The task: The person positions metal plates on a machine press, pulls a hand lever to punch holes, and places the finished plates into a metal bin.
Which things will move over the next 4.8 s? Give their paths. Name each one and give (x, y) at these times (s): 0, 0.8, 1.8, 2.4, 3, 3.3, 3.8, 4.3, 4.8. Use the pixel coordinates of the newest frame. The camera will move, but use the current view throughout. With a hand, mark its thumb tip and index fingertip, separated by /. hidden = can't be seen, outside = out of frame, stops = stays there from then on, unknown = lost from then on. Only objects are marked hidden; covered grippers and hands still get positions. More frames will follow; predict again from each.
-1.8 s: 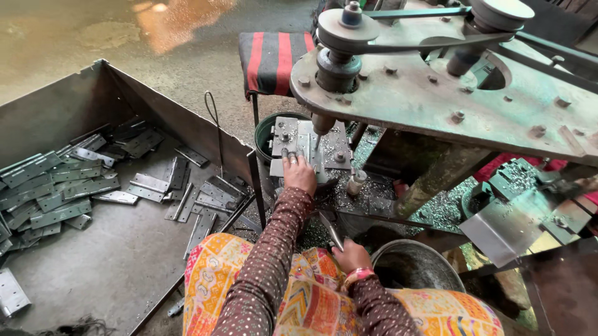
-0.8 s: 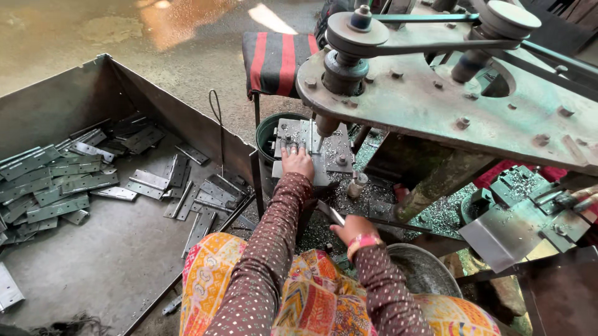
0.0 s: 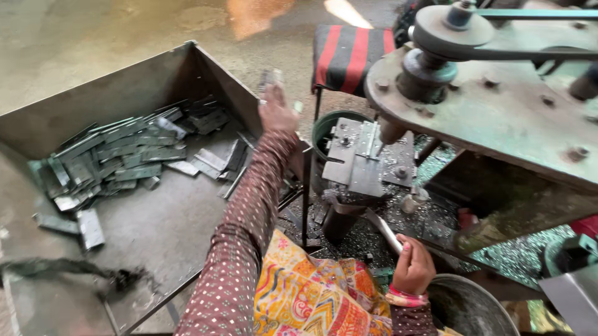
wire hook tool: (272, 98) (207, 205) (231, 149) (196, 207) (229, 146) (229, 143) (227, 146) (186, 223) (252, 170)
open steel hinge: (209, 162) (209, 162) (209, 162) (186, 184) (189, 181) (189, 181) (189, 181) (180, 178) (179, 178)
folded steel hinge: (245, 141) (245, 141) (245, 141) (245, 141) (245, 141) (245, 141) (245, 141) (206, 168) (208, 169)
shiny steel hinge: (235, 156) (235, 156) hidden (210, 204) (204, 205) (204, 205) (204, 205) (209, 213) (201, 217)
left hand: (295, 107)/(275, 82) (190, 246)/(197, 230) (231, 169)/(230, 165) (187, 244)/(188, 232) (231, 170)/(229, 169) (230, 171)/(228, 169) (226, 175)/(225, 175) (172, 271)/(175, 254) (242, 205)/(242, 201)

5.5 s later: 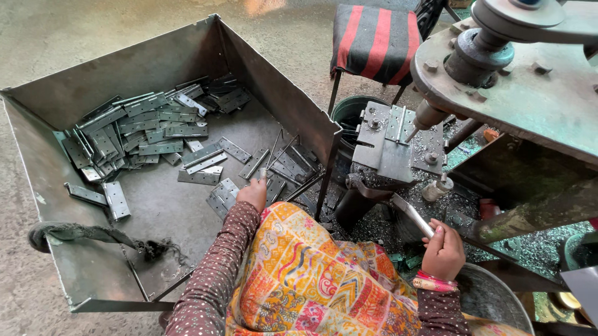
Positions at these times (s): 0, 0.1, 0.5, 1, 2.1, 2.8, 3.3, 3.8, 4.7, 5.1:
wire hook tool: (274, 155) (274, 155) (261, 164) (189, 213) (254, 164) (190, 221) (165, 259) (222, 140) (153, 191) (186, 199)
open steel hinge: (204, 158) (204, 158) (204, 158) (204, 158) (204, 158) (204, 158) (204, 158) (204, 158) (155, 193) (154, 197)
folded steel hinge: (235, 150) (235, 150) (235, 150) (235, 150) (235, 150) (235, 150) (235, 150) (235, 150) (235, 150) (211, 166)
shiny steel hinge: (223, 198) (223, 198) (223, 198) (196, 247) (169, 272) stops
dark steel hinge: (255, 164) (255, 164) (256, 163) (200, 209) (189, 227) stops
left hand: (260, 188)/(261, 179) (260, 189)/(260, 182) (244, 199)/(247, 191) (171, 263)/(176, 244) (235, 203)/(238, 195) (170, 275)/(174, 256) (168, 289)/(170, 265) (212, 171)/(211, 164) (156, 242)/(152, 224) (190, 233)/(183, 223)

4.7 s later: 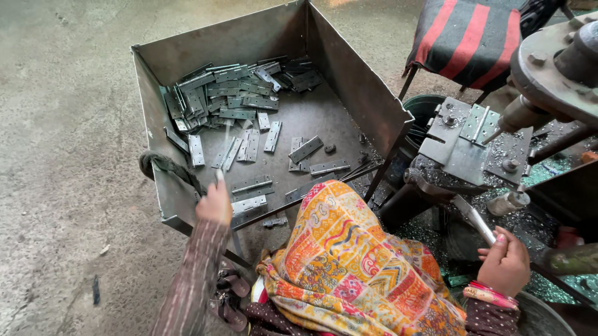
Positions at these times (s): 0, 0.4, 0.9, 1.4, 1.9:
wire hook tool: (225, 151) (249, 165) (267, 144) (270, 181) (348, 131)
left hand: (220, 196)/(219, 180) (247, 197)/(242, 186) (260, 179)/(257, 168) (257, 218)/(259, 201) (320, 192)/(323, 169)

